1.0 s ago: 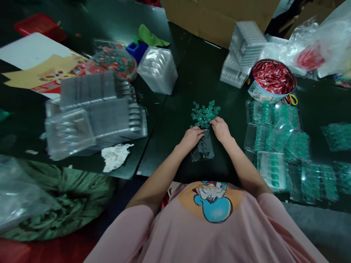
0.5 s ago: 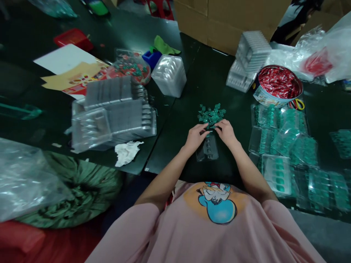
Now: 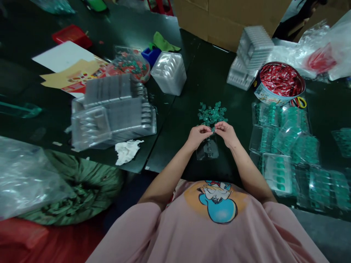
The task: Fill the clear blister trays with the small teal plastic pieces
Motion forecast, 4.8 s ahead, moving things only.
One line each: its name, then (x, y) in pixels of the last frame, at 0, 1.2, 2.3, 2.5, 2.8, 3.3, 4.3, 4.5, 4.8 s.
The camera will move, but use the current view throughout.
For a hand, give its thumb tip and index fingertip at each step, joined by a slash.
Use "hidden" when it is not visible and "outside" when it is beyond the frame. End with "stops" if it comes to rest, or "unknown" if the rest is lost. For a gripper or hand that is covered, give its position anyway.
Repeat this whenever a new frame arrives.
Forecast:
left hand: (213, 134)/(210, 132) (209, 139)/(211, 136) (210, 138)/(213, 137) (213, 137)/(213, 133) (212, 137)/(212, 133) (208, 143)/(211, 142) stops
right hand: (214, 130)/(215, 127) (215, 135)/(218, 134) (216, 134)/(216, 132) (214, 136)/(216, 134) (213, 136)/(215, 136) (217, 136)/(217, 135) (225, 126)/(224, 124) stops

